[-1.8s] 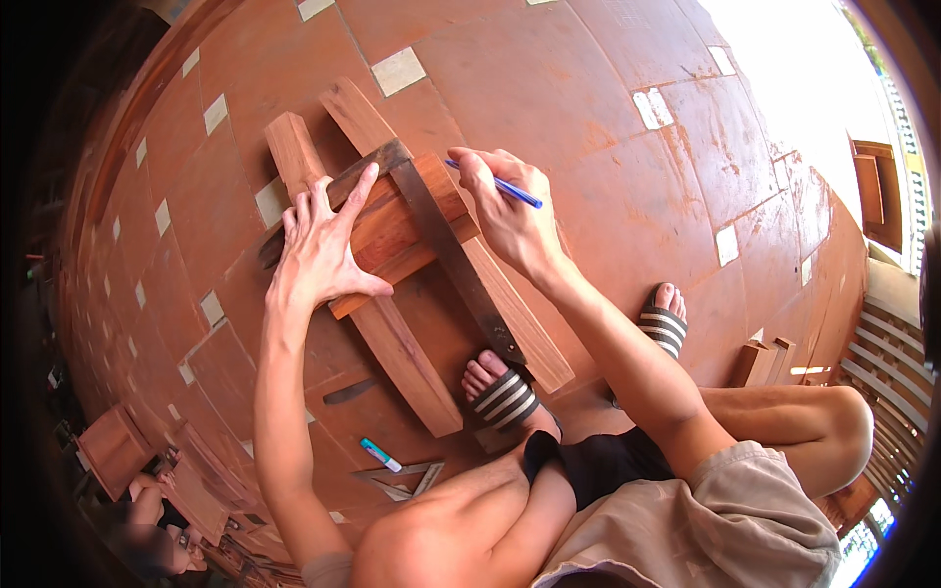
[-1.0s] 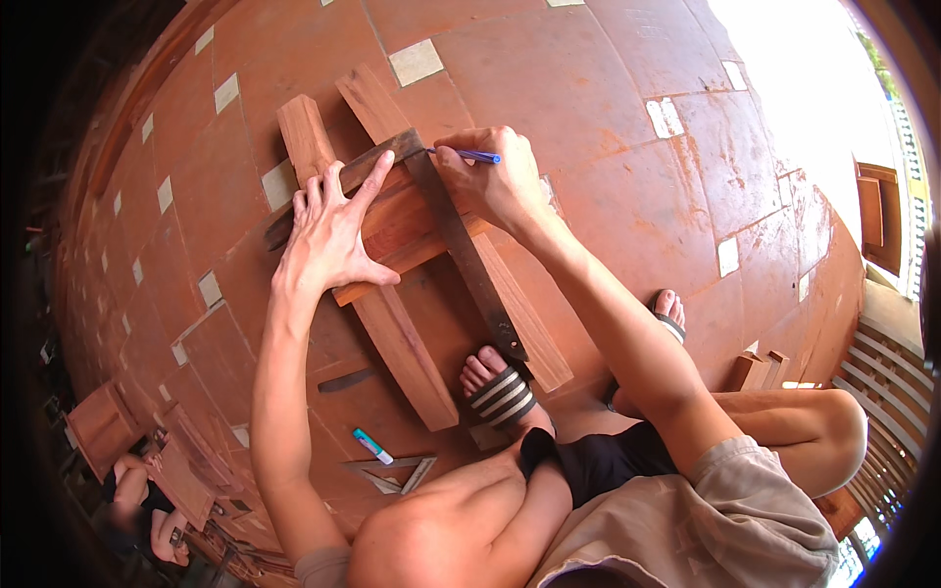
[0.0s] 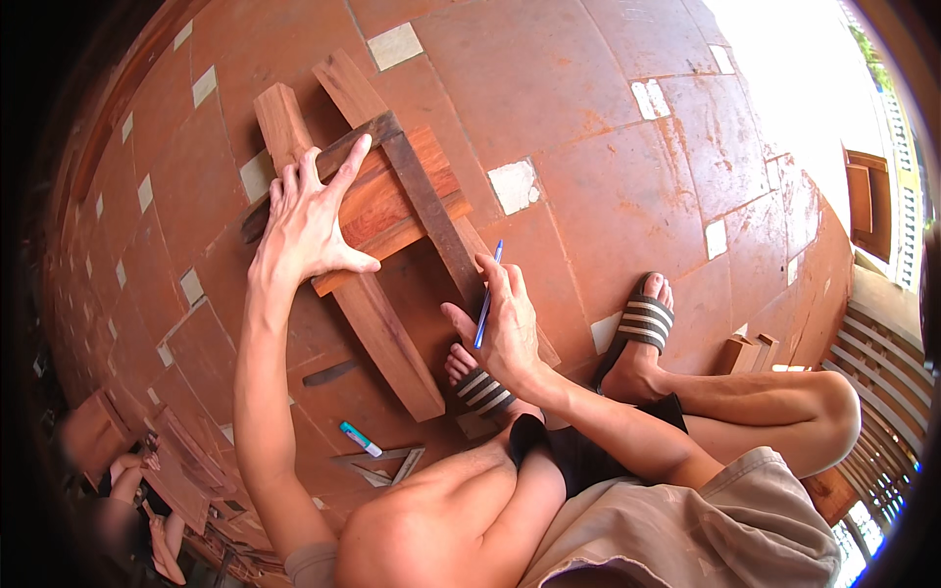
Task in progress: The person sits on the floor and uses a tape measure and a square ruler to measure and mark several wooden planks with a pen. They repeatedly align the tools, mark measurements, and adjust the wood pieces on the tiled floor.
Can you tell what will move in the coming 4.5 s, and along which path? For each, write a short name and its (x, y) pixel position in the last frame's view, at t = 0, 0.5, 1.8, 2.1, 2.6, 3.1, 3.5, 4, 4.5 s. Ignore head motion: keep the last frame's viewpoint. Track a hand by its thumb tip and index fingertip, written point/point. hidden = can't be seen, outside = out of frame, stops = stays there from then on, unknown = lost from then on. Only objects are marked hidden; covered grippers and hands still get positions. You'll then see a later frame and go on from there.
blue ballpoint pen: (488, 295) (489, 283) (410, 206) (540, 112) (539, 119) (539, 120) (550, 107) (369, 192) (372, 194)
dark metal L-shaped square ruler: (423, 194) (416, 170) (595, 83) stops
red tape measure: hidden hidden (312, 266) (246, 283) (256, 273) (256, 272) (263, 272) (275, 268) (276, 271)
left hand: (355, 266)/(365, 135) (334, 246)/(263, 132) (326, 257)/(302, 232) (264, 266)/(264, 251) (278, 252)/(272, 250) (277, 251)/(272, 252) (280, 253)/(274, 252) stops
right hand: (452, 305)/(483, 256) (471, 282)/(481, 237) (380, 224)/(374, 207) (500, 114)/(501, 108) (501, 121)/(503, 118) (501, 121)/(503, 118) (509, 90)/(501, 78) (336, 216)/(342, 207) (338, 215)/(342, 209)

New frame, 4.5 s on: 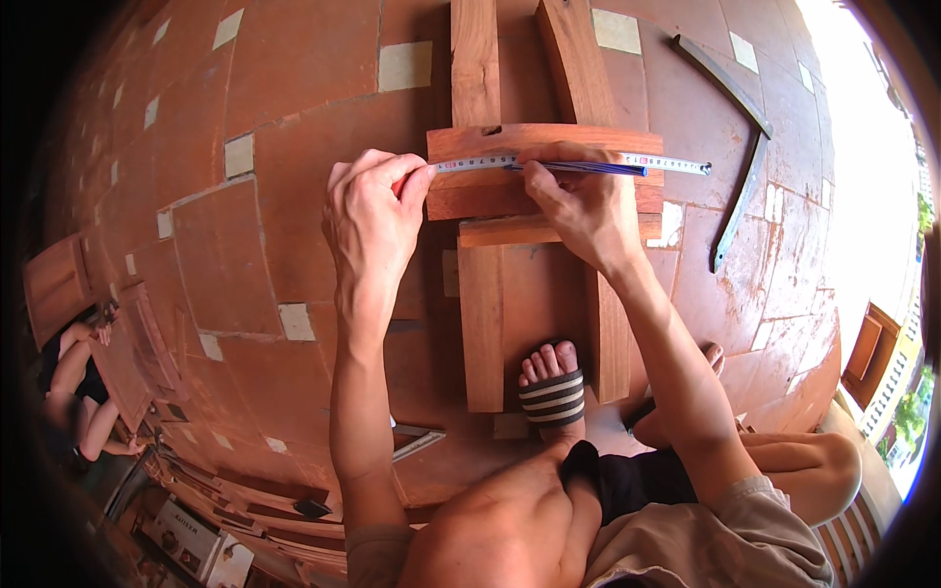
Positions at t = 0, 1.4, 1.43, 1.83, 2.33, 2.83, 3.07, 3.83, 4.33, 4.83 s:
blue ballpoint pen: (579, 168) (597, 175) (604, 173) (713, 185) (689, 186) (681, 185) (682, 186) (692, 183) (604, 314) (530, 366)
red tape measure: (400, 185) (401, 186) (399, 186) (369, 180) (383, 180) (388, 182) stops
left hand: (427, 168)/(416, 162) (426, 170)/(414, 164) (426, 168)/(414, 162) (402, 165)/(396, 163) (412, 166)/(405, 157) (420, 166)/(408, 156) stops
right hand: (529, 166)/(527, 161) (544, 169)/(538, 166) (550, 168)/(543, 166) (681, 156)/(687, 143) (662, 163)/(662, 154) (651, 167)/(653, 155) (651, 165)/(653, 155) (670, 161)/(667, 137) (554, 290)/(546, 270) (499, 365)/(490, 349)

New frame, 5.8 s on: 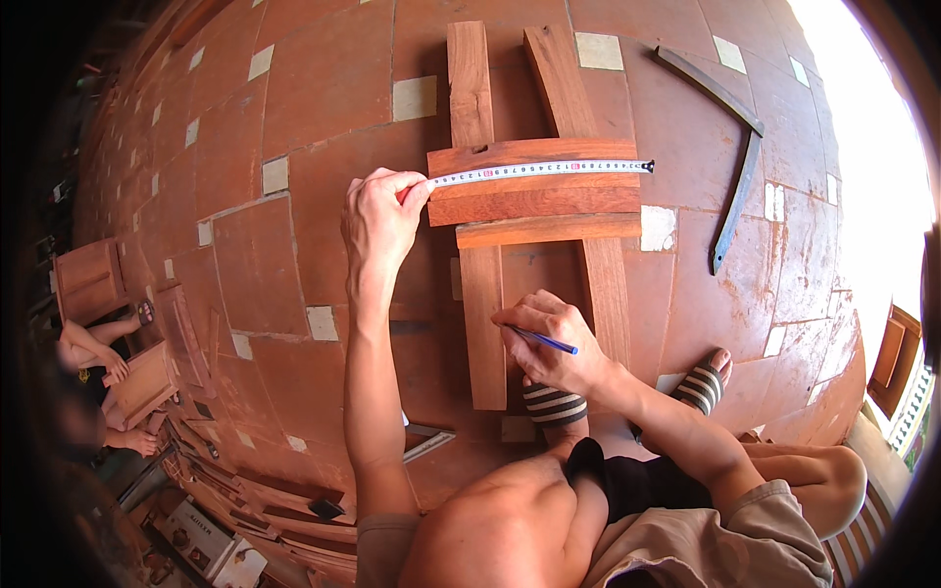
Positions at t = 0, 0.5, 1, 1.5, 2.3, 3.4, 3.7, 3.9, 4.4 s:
blue ballpoint pen: (540, 338) (555, 173) (566, 168) (569, 169) (576, 168) (567, 171) stops
red tape measure: (401, 194) (406, 194) (407, 195) (408, 196) (420, 197) stops
right hand: (511, 334)/(503, 321) (512, 173)/(510, 171) (525, 169)/(521, 166) (525, 170)/(524, 169) (536, 167)/(528, 167) stops

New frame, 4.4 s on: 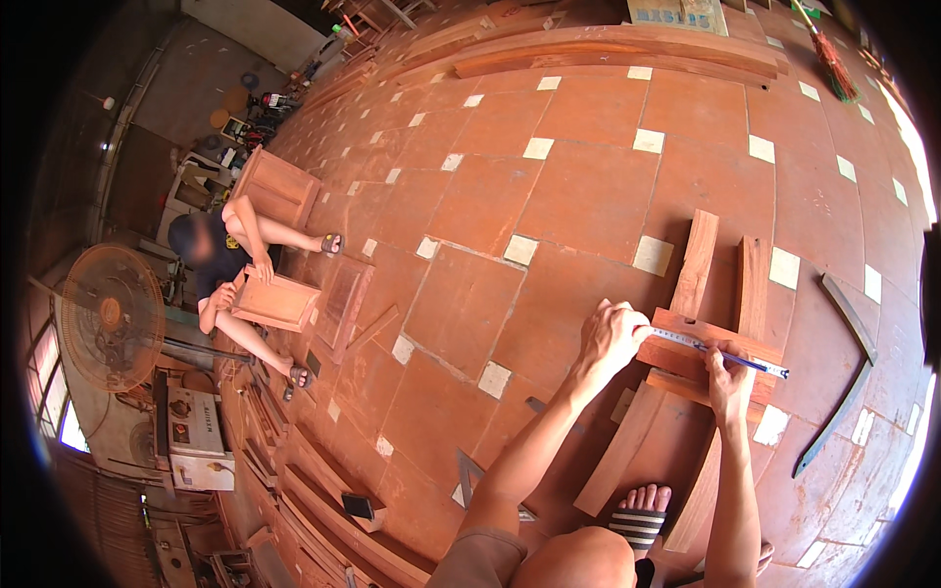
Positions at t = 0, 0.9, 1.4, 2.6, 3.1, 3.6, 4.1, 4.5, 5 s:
blue ballpoint pen: (734, 359) (751, 356) (682, 371) (509, 574) outside outside outside outside outside
red tape measure: (631, 334) (641, 326) (635, 376) (522, 580) outside outside outside outside outside
left hand: (649, 327)/(641, 327) (655, 320)/(649, 320) (620, 339)/(622, 342) outside outside outside outside outside outside
right hand: (715, 348)/(707, 348) (730, 344)/(723, 340) (647, 355)/(641, 340) (498, 585)/(506, 581) outside outside outside outside outside

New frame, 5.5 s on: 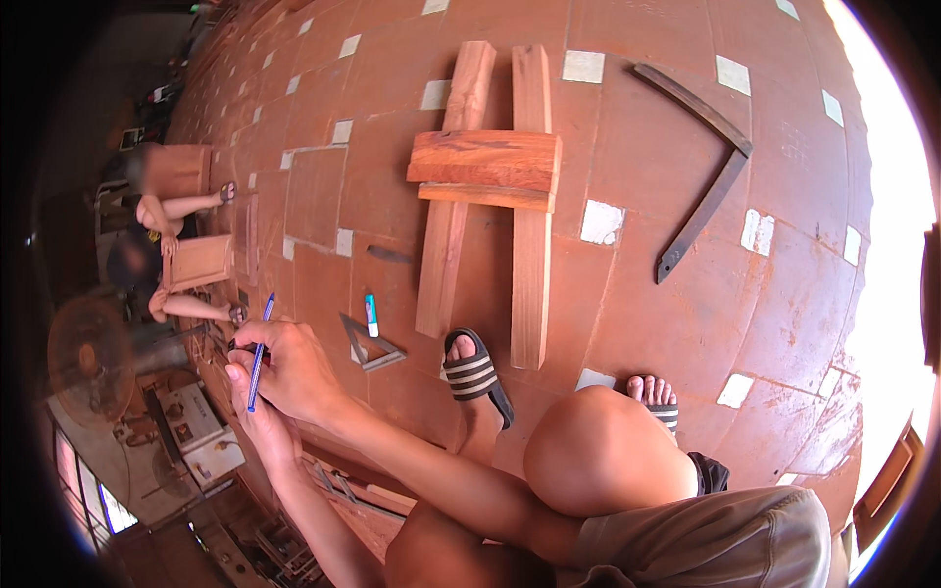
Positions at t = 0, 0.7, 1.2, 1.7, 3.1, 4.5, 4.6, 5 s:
blue ballpoint pen: (259, 356) (475, 137) (654, 175) (675, 202) (481, 146) (697, 216) (726, 231) (735, 228)
red tape measure: (297, 424) (329, 192) (386, 157) (402, 159) (408, 160) (363, 167) (360, 174) (373, 185)
left hand: (223, 366)/(249, 343) (350, 192)/(352, 189) (406, 156)/(408, 147) (416, 155)/(414, 150) (420, 153)/(417, 148) (371, 140)/(375, 141) (365, 147)/(369, 150) (382, 179)/(371, 169)
right hand: (242, 356)/(242, 345) (434, 137)/(443, 137) (627, 151)/(636, 160) (653, 170)/(667, 176) (453, 153)/(456, 147) (683, 159)/(710, 156) (713, 201)/(749, 211) (716, 224)/(722, 234)

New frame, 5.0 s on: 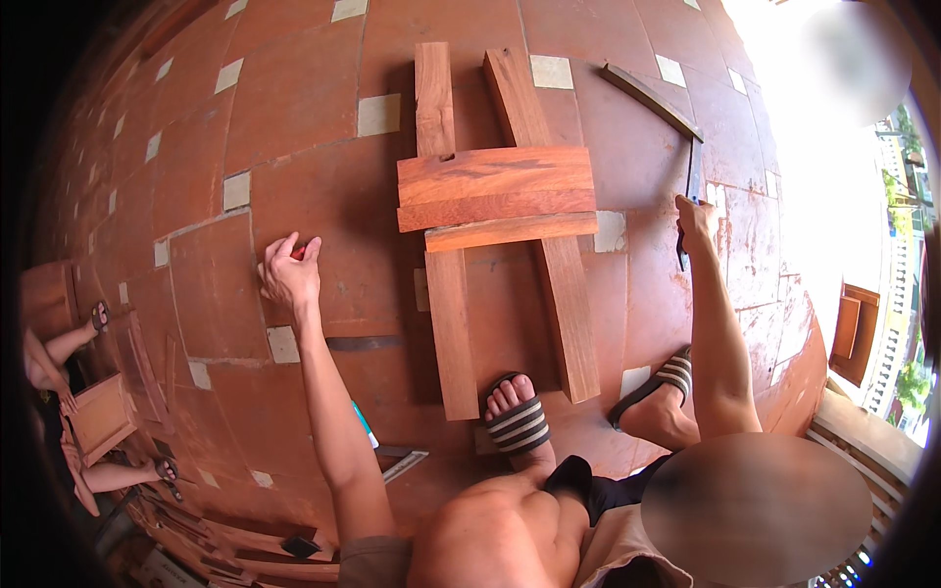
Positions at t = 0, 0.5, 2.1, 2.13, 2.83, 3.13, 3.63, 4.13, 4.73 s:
blue ballpoint pen: (694, 200) (643, 222) (558, 134) stops
dark metal L-shaped square ruler: (692, 175) (638, 109) (474, 202) (473, 203) (473, 195) stops
left hand: (311, 243)/(292, 234) (602, 269)/(596, 269) (484, 244)/(501, 259) stops
right hand: (678, 201)/(682, 208) (587, 185)/(571, 200) (527, 152)/(519, 122) (527, 152)/(519, 122) (533, 144)/(525, 115) (532, 146)/(523, 116) (527, 147)/(521, 116) stops

